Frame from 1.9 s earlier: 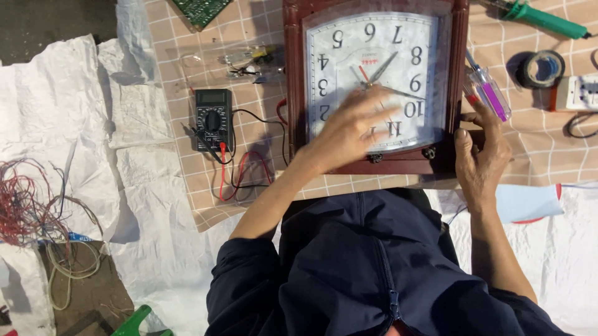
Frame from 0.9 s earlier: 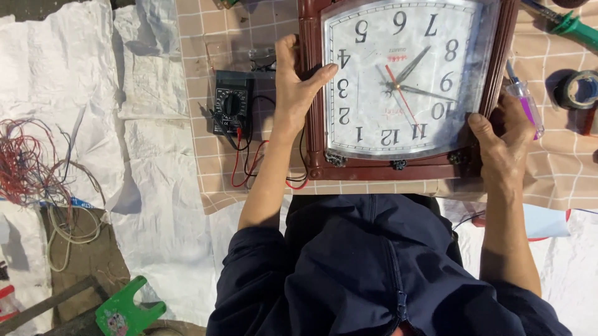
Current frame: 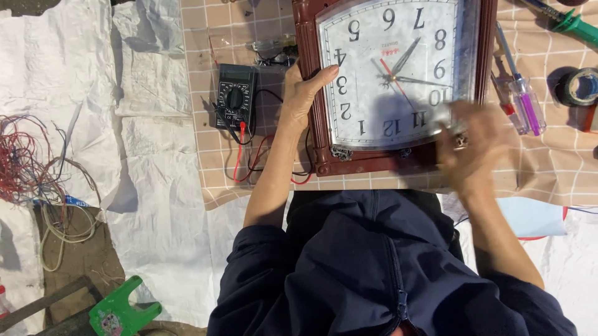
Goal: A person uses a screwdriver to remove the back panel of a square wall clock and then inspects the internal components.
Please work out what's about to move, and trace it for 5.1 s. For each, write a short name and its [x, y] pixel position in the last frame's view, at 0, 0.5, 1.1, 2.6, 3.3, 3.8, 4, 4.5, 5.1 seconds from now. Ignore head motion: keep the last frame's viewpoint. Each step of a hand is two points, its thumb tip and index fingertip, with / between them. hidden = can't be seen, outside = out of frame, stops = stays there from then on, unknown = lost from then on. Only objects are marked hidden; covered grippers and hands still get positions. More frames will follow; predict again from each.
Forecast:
square red-brown wall clock: [392, 73] [393, 71] [391, 71] [399, 64] [399, 65] [400, 66] [404, 71] [419, 49] [442, 38]
clear clock face cover: [392, 73] [395, 71] [393, 71] [400, 64] [400, 66] [400, 66] [404, 70] [418, 49] [444, 40]
left hand: [337, 68]/[324, 46] [334, 68]/[304, 53] [333, 69]/[317, 48] [346, 114]/[307, 76] [347, 117]/[305, 79] [336, 114]/[303, 85] [333, 119]/[309, 86] [320, 122]/[299, 96] [317, 121]/[304, 105]
right hand: [448, 116]/[450, 105] [346, 152]/[347, 145] [332, 151]/[336, 149] [364, 149]/[362, 146] [385, 148]/[388, 138] [491, 88]/[511, 68] [495, 84]/[491, 57] [496, 87]/[507, 64] [521, 93]/[547, 60]

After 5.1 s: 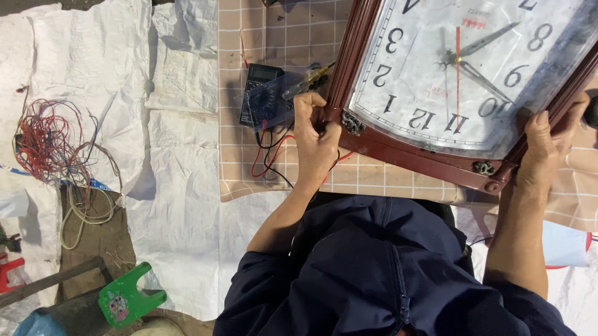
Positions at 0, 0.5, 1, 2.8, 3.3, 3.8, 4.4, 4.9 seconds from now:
square red-brown wall clock: [462, 54] [467, 53] [485, 46] [411, 73] [409, 72] [407, 74] [410, 79] [410, 79]
clear clock face cover: [464, 56] [469, 55] [487, 48] hidden hidden [424, 57] [424, 43] [414, 30]
left hand: [335, 125]/[324, 108] [338, 125]/[323, 104] [346, 115]/[351, 102] [342, 110]/[344, 99] [340, 118]/[330, 88] [336, 99]/[334, 107] [402, 142]/[379, 84] [304, 22]/[320, 9]
right hand: [541, 112]/[570, 82] [543, 115]/[588, 80] [565, 111]/[589, 84] unknown

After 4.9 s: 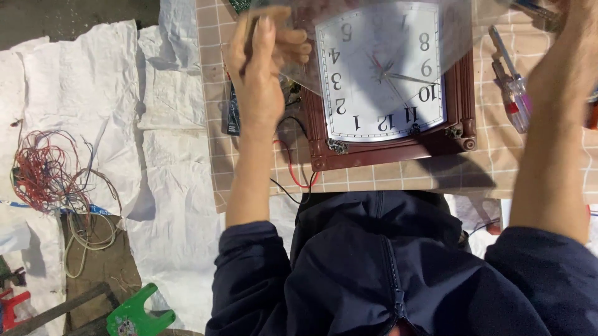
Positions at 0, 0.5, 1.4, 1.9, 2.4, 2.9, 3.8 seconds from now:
clear clock face cover: [378, 23] [395, 51] [391, 70] [385, 70] [383, 71] [375, 75] [379, 66]
left hand: [270, 25]/[285, 12] [314, 9]/outside [310, 95]/[301, 71] [315, 94]/[301, 69] [310, 96]/[313, 79] [324, 104]/[298, 77] [325, 104]/[313, 77]
right hand: outside [508, 5]/outside [451, 16]/[464, 20] [451, 24]/[451, 33] [446, 17]/[455, 23] [436, 17]/[451, 14] [450, 38]/[454, 29]

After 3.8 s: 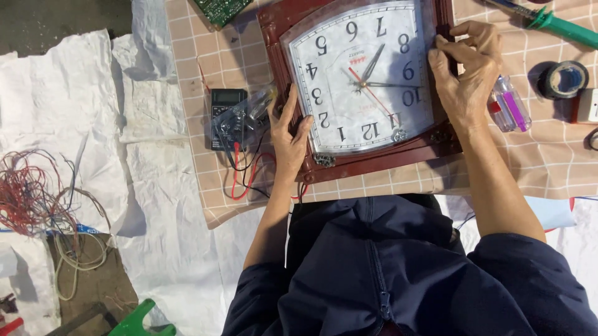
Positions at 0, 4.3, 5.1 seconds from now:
left hand: [310, 117]/[294, 91] [363, 12]/[369, 22] [306, 79]/[270, 58]
right hand: [430, 47]/[434, 37] [433, 64]/[450, 68] [433, 66]/[438, 53]

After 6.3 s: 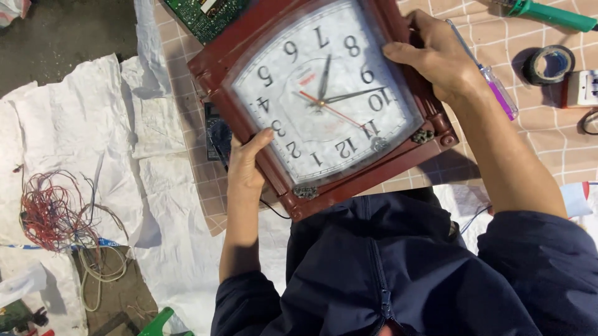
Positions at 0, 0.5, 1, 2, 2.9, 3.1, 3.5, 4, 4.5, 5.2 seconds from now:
square red-brown wall clock: [320, 97] [155, 114] [44, 180] [65, 214] [108, 161] [137, 145] [125, 147] [170, 137] [238, 123] [349, 120]
clear clock face cover: [320, 97] [155, 114] [44, 180] [65, 214] [108, 161] [137, 145] [125, 147] [170, 137] [238, 123] [349, 120]
clear plastic bag with yellow tool and small parts: [228, 130] [228, 130] [228, 130] hidden [273, 29] stops
black multimeter with test leads: [216, 131] [216, 131] [216, 131] [216, 131] [245, 127] hidden hidden hidden hidden [208, 128]
left hand: [271, 133]/[253, 117] [142, 176]/[138, 156] [113, 261]/[77, 242] [86, 268]/[88, 261] [103, 223]/[97, 204] [114, 210]/[111, 188] [117, 216]/[108, 196] [163, 252]/[148, 211] [201, 182]/[185, 168] [296, 149]/[279, 133]
right hand: [386, 46]/[394, 38] outside [374, 82]/[372, 55] unknown

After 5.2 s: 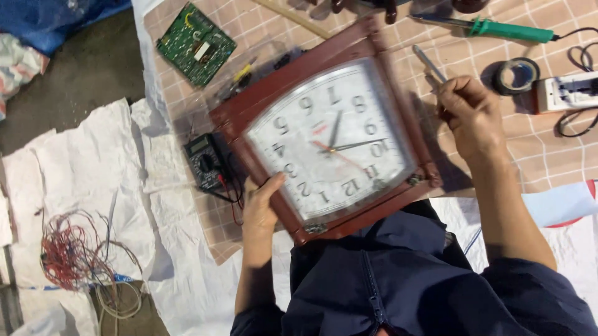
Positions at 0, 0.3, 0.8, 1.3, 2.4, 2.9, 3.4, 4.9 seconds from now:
square red-brown wall clock: [329, 144] [267, 152] [339, 139] [374, 136] stops
clear clock face cover: [329, 144] [267, 152] [339, 139] [374, 136] stops
small metallic filigree ornament: [235, 94] [235, 94] [235, 94] [235, 94] hidden hidden [234, 61] [260, 74]
left hand: [281, 176]/[266, 162] [231, 191]/[207, 175] [289, 179]/[288, 163] [310, 143]/[284, 130] [235, 80]/[236, 74] [237, 81]/[240, 67] [231, 69]/[234, 62] [258, 83]/[256, 73]
right hand: [442, 94]/[447, 95] [440, 101]/[443, 100] [401, 136]/[404, 111] [426, 134]/[431, 123] [427, 140]/[433, 125] [423, 143]/[432, 122] [427, 142]/[430, 126] [427, 143]/[438, 129]

